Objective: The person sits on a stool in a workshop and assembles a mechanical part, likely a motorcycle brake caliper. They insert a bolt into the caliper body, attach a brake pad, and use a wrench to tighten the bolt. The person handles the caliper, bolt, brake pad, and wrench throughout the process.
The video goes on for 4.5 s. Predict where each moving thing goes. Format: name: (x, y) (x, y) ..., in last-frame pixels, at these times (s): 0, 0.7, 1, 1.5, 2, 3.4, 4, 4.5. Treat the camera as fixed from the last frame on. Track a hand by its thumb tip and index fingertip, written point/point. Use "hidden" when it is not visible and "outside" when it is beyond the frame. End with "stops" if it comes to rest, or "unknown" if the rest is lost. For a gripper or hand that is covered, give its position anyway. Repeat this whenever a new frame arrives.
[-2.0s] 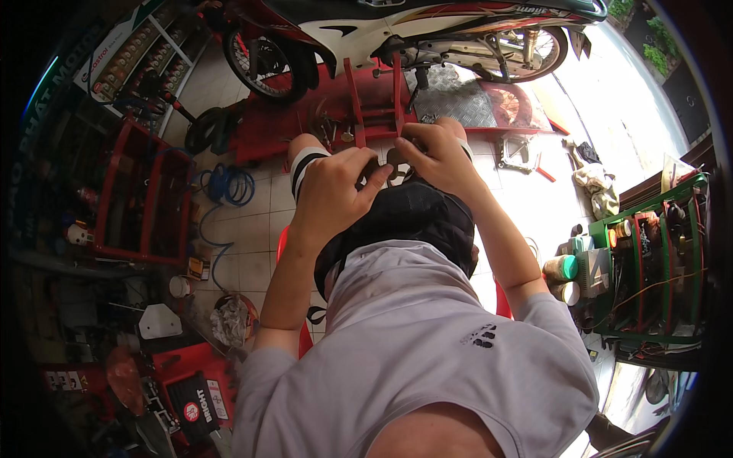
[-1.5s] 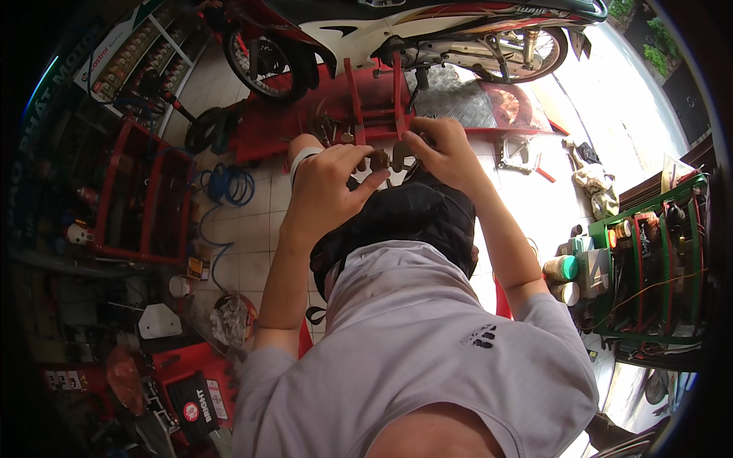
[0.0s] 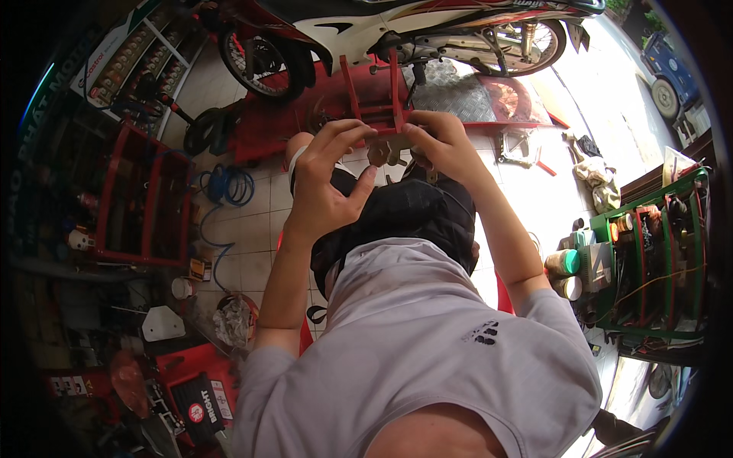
bolt with flat brass head: (379, 151) (375, 140) (378, 139) (380, 137) stops
left hand: (381, 170)/(373, 142) (389, 167)/(385, 145) (390, 165)/(373, 124) (390, 167)/(370, 121) (388, 159)/(368, 114) (394, 171)/(376, 122) stops

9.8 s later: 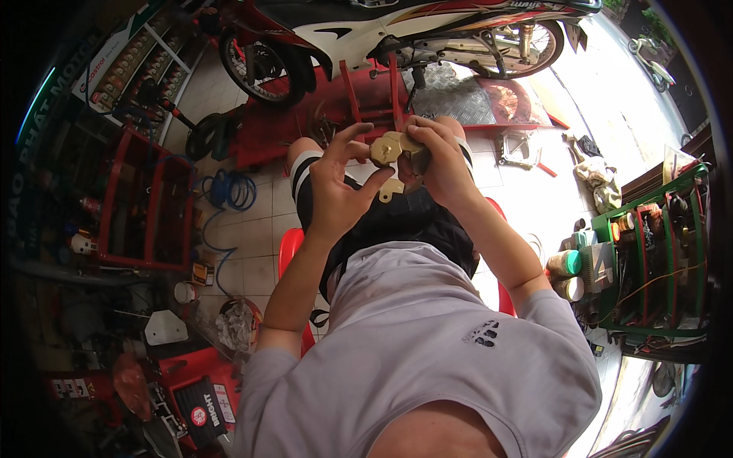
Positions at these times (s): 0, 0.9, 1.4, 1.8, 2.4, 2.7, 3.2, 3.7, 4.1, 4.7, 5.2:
brass-coloured metal caliper body: (412, 165) (412, 165) (413, 165) (412, 165) (411, 166) (411, 166) (410, 167) (381, 169) (410, 190) (385, 114) (372, 116)
bolt with flat brass head: (385, 150) (385, 150) (385, 154) (385, 154) (383, 156) (383, 155) (382, 157) (372, 147) (364, 162) (379, 128) hidden
left hand: (388, 174)/(372, 125) (388, 175)/(365, 122) (389, 174)/(366, 120) (390, 176)/(368, 122) (385, 174)/(371, 123) (386, 173)/(373, 125) (391, 176)/(377, 127) (364, 161)/(358, 120) (392, 174)/(408, 152) (355, 151)/(355, 142) (338, 131)/(335, 131)
right hand: (412, 127)/(408, 140) (410, 129)/(407, 142) (409, 130)/(405, 142) (410, 128)/(406, 142) (408, 130)/(406, 143) (409, 128)/(406, 140) (408, 131)/(405, 144) (396, 130)/(383, 150) (391, 162)/(380, 174) (369, 105)/(368, 106) (349, 101)/(354, 117)

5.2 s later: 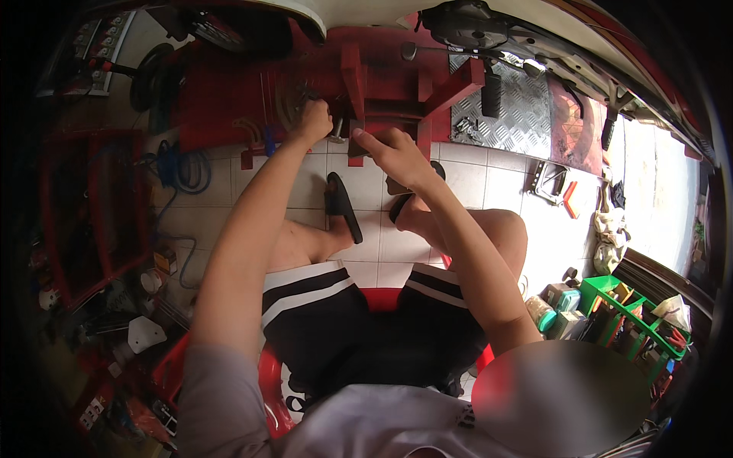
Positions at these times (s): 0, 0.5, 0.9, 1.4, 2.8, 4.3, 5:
brass-coloured metal caliper body: (395, 172) (386, 130) (410, 126) (442, 150) (427, 138) stops
bolt with flat brass head: (306, 139) (312, 110) (318, 90) (403, 126) (392, 116) (393, 101) (402, 91)
left hand: (329, 117)/(325, 113) (332, 82)/(327, 76) (302, 79)/(304, 88) (399, 103)/(391, 113) (396, 117)/(391, 99) (398, 111)/(395, 78) (402, 112)/(404, 92)
right hand: (355, 133)/(360, 152) (386, 107)/(377, 132) (406, 99)/(391, 115) (440, 119)/(433, 145) (428, 124)/(424, 119) (430, 101)/(396, 121) (437, 95)/(398, 117)

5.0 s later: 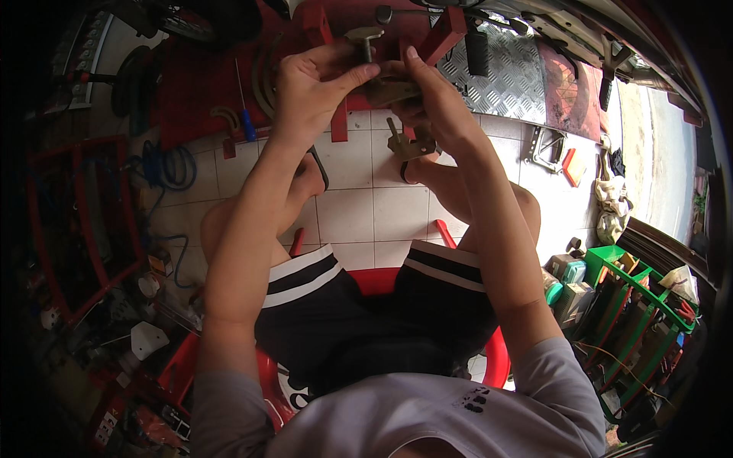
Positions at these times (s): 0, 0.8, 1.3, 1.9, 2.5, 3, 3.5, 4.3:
bolt with flat brass head: (365, 39) (353, 40) (352, 40) (348, 39) (349, 43) (353, 44) stops
right hand: (410, 47)/(370, 77) (411, 45)/(373, 70) (402, 49)/(370, 75) (407, 49)/(373, 70) (404, 50)/(372, 71) (404, 52)/(382, 81) (396, 56)/(379, 82) (408, 50)/(385, 88)

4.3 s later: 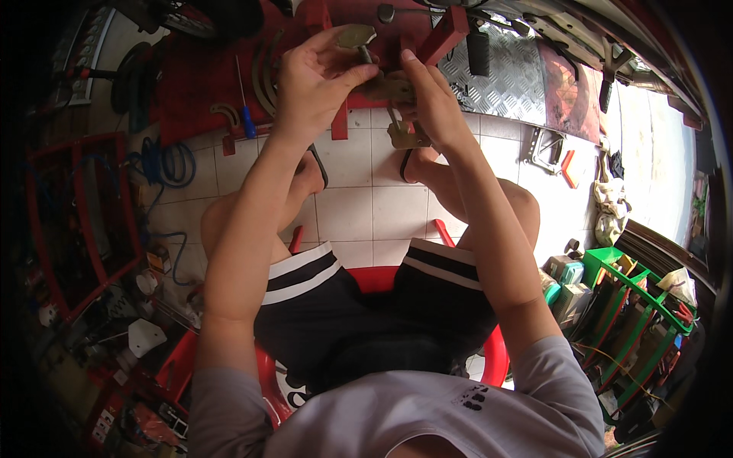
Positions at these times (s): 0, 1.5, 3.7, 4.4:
brass-coloured metal caliper body: (402, 95) (416, 92) (421, 95) (408, 96)
bolt with flat brass head: (397, 128) hidden (422, 138) (407, 148)
bolt with flat brass head: (357, 39) (371, 89) (366, 45) (355, 38)
left hand: (375, 69)/(369, 35) (380, 93)/(375, 77) (368, 56)/(367, 49) (366, 61)/(365, 40)
right hand: (409, 48)/(385, 86) (422, 59)/(431, 86) (424, 41)/(420, 83) (416, 48)/(395, 85)

